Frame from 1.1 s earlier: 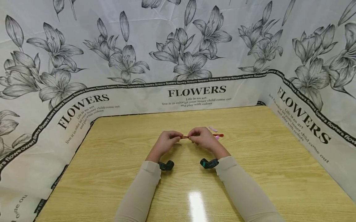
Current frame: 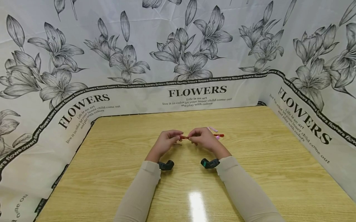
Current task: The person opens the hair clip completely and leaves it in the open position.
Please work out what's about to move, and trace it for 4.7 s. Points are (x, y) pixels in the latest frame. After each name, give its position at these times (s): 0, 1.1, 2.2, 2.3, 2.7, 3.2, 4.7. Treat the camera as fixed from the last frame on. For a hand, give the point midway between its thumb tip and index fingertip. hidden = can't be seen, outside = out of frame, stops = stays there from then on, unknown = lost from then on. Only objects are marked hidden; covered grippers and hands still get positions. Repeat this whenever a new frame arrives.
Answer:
brown hair clip: (184, 138) (186, 138) (186, 139) (186, 139) (187, 139) (186, 142) (181, 146)
left hand: (187, 134) (188, 134) (188, 136) (189, 137) (190, 139) (189, 140) (184, 145)
right hand: (194, 138) (195, 137) (196, 138) (196, 138) (197, 138) (195, 140) (189, 146)

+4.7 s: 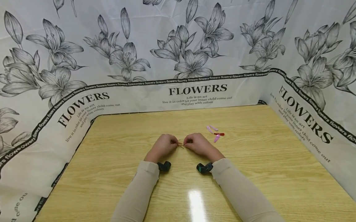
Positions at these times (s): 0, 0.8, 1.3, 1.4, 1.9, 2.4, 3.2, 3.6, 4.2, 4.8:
left hand: (184, 144) (184, 144) (183, 143) (183, 143) (183, 143) (187, 142) (198, 140) (202, 139) (207, 139) (212, 141)
right hand: (190, 144) (189, 145) (190, 145) (190, 145) (190, 145) (191, 143) (201, 139) (208, 136) (217, 134) (221, 133)

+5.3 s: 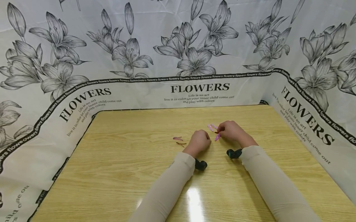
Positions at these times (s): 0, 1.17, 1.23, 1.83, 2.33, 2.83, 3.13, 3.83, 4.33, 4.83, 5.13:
bright pink hair clip: (217, 137) (217, 137) (217, 137) (217, 137) (217, 137) (214, 136) (212, 136) (207, 136) (203, 134) (198, 132) (195, 133)
left hand: (215, 141) (219, 140) (220, 140) (218, 141) (217, 138) (214, 137) (212, 136) (208, 135) (204, 134) (200, 132) (197, 132)
right hand: (224, 133) (223, 134) (223, 134) (225, 135) (226, 134) (223, 134) (221, 135) (216, 136) (212, 134) (207, 132) (204, 133)

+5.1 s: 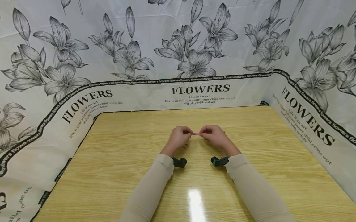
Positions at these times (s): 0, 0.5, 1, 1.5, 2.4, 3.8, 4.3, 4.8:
bright pink hair clip: (196, 134) (193, 133) (191, 133) (190, 132) (189, 133) stops
left hand: (198, 133) (195, 133) (192, 133) (191, 133) (191, 134) stops
right hand: (205, 134) (203, 133) (200, 132) stops

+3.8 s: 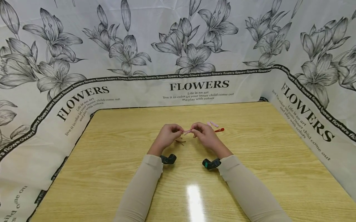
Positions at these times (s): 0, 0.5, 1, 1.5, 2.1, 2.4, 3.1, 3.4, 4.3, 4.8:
bright pink hair clip: (187, 132) (187, 132) (188, 133) (189, 135) (190, 138) (191, 138) (190, 141) stops
left hand: (189, 131) (189, 132) (190, 134) (191, 137) (192, 140) (193, 140) (193, 142) stops
right hand: (196, 130) (197, 130) (197, 130) (198, 132) (198, 134) (198, 135) (198, 137) stops

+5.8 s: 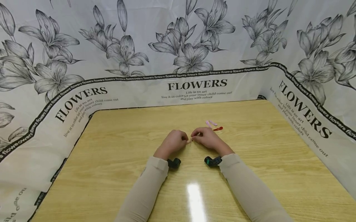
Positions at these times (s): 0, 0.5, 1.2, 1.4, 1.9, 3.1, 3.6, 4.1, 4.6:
left hand: (194, 140) (199, 137) (207, 130) (208, 129) (211, 129) (216, 130) stops
right hand: (197, 136) (200, 134) (209, 128) (211, 126) (218, 125) (224, 124) (225, 126) stops

